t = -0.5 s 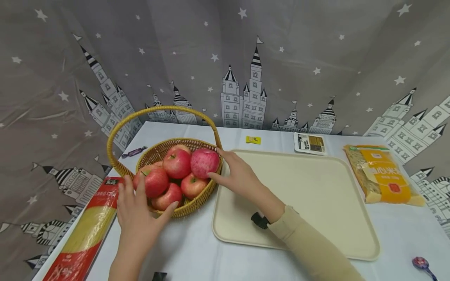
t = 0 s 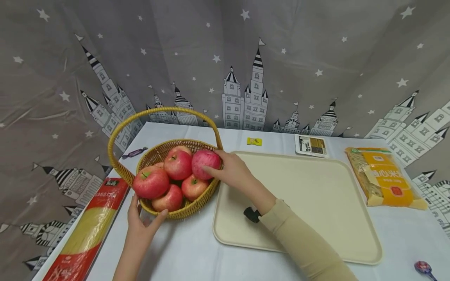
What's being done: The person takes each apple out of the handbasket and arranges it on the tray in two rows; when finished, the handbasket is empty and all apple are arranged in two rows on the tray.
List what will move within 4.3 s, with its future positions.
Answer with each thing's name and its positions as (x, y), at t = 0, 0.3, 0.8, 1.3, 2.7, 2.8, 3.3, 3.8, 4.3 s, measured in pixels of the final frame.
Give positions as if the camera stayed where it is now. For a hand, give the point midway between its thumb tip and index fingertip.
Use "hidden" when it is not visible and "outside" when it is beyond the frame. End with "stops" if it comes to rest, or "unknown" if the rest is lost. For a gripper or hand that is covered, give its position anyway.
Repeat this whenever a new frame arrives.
dark pink apple: (206, 164) (205, 164) (220, 154) (319, 156) (339, 167) stops
red apple: (179, 165) (179, 165) (179, 165) (179, 165) (179, 165) (179, 165) (179, 165) (176, 163) (222, 158)
right hand: (200, 159) (197, 159) (214, 150) (310, 153) (300, 146) (281, 145) (188, 160) (168, 162) (214, 155)

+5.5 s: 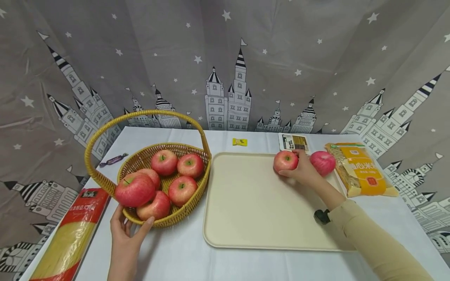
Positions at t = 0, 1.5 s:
right hand: (278, 161) (124, 185)

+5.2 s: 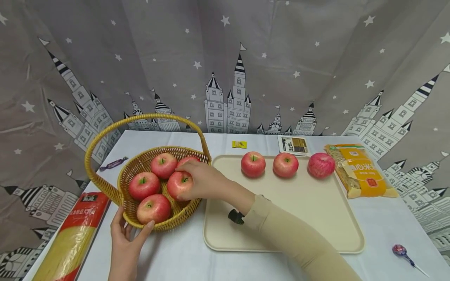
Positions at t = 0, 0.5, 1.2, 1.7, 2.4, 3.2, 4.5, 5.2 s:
red apple: (181, 186) (218, 167) (223, 166) stops
red apple: (190, 161) (190, 161) (190, 161) (190, 161) (187, 169) (193, 170) (336, 198) (342, 198)
right hand: (170, 182) (206, 161) (210, 163) (200, 157) (177, 165) (182, 168) (324, 192) (288, 180)

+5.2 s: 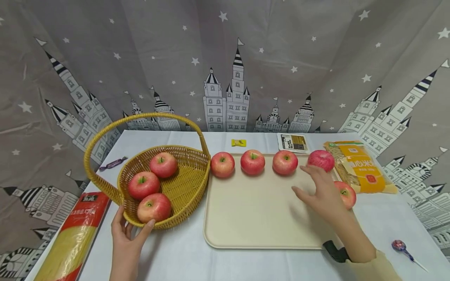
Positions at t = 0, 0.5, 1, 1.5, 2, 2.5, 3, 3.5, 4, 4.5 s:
red apple: (154, 208) (154, 208) (152, 207) (154, 202) (219, 175) (296, 191) (293, 194) stops
right hand: (287, 178) (191, 186) (146, 201) (146, 200) (211, 174) (285, 186) (284, 190) (255, 168) (176, 163) (153, 159)

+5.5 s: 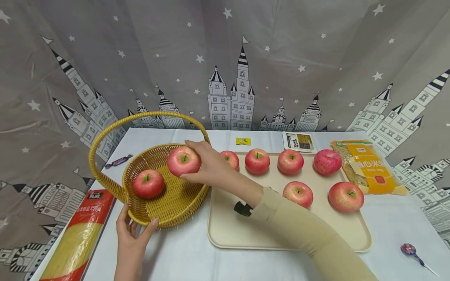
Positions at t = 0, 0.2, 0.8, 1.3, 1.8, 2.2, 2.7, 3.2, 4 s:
red apple: (184, 162) (215, 168) (260, 194) stops
red apple: (148, 184) (148, 184) (148, 184) (148, 184) (148, 184) (146, 184) (147, 183) (198, 179) (221, 197)
right hand: (175, 159) (205, 167) (248, 192) (237, 177) (170, 168) (139, 180) (139, 182) (184, 176) (211, 193)

